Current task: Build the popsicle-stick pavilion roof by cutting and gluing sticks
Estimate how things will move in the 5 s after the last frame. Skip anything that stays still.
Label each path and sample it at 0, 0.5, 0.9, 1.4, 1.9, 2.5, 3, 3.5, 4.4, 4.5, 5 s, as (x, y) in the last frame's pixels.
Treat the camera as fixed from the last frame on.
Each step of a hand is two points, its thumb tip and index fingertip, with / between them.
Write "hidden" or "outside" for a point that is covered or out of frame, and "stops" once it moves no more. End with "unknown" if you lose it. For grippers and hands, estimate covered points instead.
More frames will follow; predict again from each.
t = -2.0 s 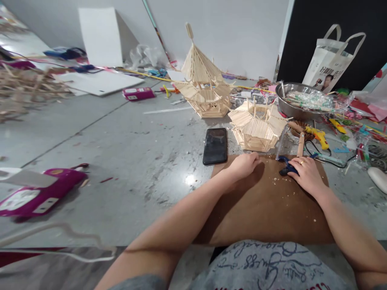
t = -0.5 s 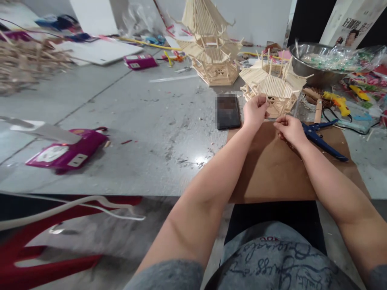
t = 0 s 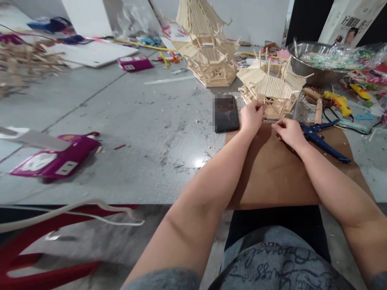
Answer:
small wooden stick: (264, 106) (266, 107) (280, 116) (279, 116) (281, 116) (266, 105) (266, 103) stops
left hand: (264, 106)/(265, 109) (265, 108)/(267, 110) (280, 121)/(280, 127) (277, 120)/(280, 121) (280, 119)/(277, 122) (266, 107)/(266, 105) (265, 105)/(266, 105) stops
right hand: (272, 125)/(274, 130) (273, 124)/(274, 126) (281, 114)/(281, 117) (284, 114)/(283, 113) (280, 116)/(279, 115) (276, 118)/(277, 120) (276, 119)/(277, 121) stops

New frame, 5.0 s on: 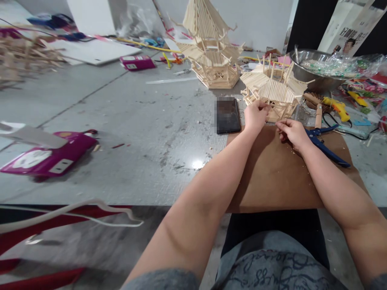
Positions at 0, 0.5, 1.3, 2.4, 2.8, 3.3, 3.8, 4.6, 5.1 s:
small wooden stick: (268, 106) (268, 105) (269, 108) (280, 119) (281, 119) (281, 118) (278, 115) (266, 107) (266, 106)
left hand: (268, 106)/(268, 110) (267, 107)/(268, 109) (268, 109)/(268, 111) (279, 124)/(280, 128) (281, 124)/(281, 127) (282, 123)/(281, 126) (277, 118)/(275, 124) (267, 106)/(266, 110) (266, 107)/(266, 111)
right hand: (276, 124)/(277, 126) (275, 124)/(277, 126) (275, 123)/(277, 126) (280, 119)/(281, 119) (281, 118)/(283, 119) (282, 118)/(283, 118) (281, 117)/(282, 117) (279, 122)/(279, 121) (279, 121)/(279, 122)

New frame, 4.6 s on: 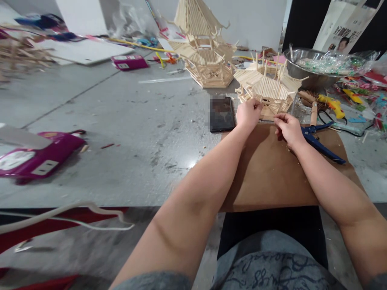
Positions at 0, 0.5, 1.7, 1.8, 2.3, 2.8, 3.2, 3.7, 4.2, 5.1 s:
blue cutting pliers: (314, 139) (314, 139) (314, 139) (314, 139) (314, 139) (311, 138) (308, 134) (343, 99) (325, 109) (296, 127)
small wooden stick: (261, 105) (261, 104) (272, 113) (274, 116) (278, 115) (272, 123) (275, 128) (279, 127) (284, 129) (280, 126)
left hand: (262, 104)/(261, 108) (261, 105)/(261, 109) (268, 115)/(267, 120) (272, 119)/(270, 123) (276, 117)/(279, 117) (273, 124)/(274, 126) (274, 131)/(274, 134) (278, 130)/(277, 133) (285, 135)/(282, 137) (278, 128)/(278, 130)
right hand: (274, 119)/(274, 118) (274, 119)/(274, 120) (274, 116)/(277, 115) (274, 115)/(277, 116) (278, 114)/(278, 117) (304, 129)/(308, 125) (312, 146)/(316, 140) (337, 120)/(331, 115) (317, 133)/(308, 123) (301, 139)/(300, 124)

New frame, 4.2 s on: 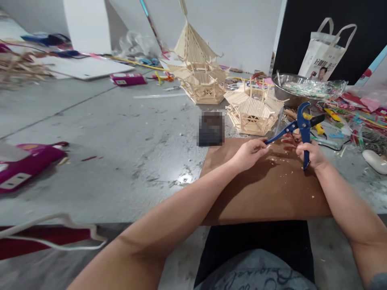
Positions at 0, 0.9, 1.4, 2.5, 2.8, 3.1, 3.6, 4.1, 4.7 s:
blue cutting pliers: (302, 127) (281, 142) (276, 147) stops
small wooden stick: (267, 145) (264, 142) (260, 144) stops
left hand: (268, 151)/(266, 152) (262, 144)/(262, 145) (259, 145)/(258, 150) (263, 147)/(258, 151) (262, 147)/(259, 151) (261, 147)/(259, 151) (261, 147)/(258, 152) (261, 148)/(261, 151) (259, 149)/(262, 152)
right hand: (297, 148)/(289, 140) (285, 154)/(284, 139) (282, 158)/(279, 144) (282, 158)/(283, 150) (282, 158)/(283, 152) (282, 157)/(284, 151) (282, 158)/(283, 150) (282, 156)/(284, 150) (282, 157)/(281, 145)

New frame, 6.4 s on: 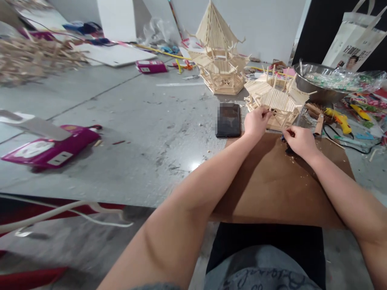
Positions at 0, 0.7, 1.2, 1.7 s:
small wooden stick: (269, 112) (270, 113) (279, 125) (272, 128)
left hand: (271, 113)/(269, 116) (270, 116)/(271, 120) (279, 127)/(276, 133) (272, 132)/(269, 138)
right hand: (284, 132)/(283, 134) (332, 118)/(337, 120) (338, 125)/(344, 127) unknown

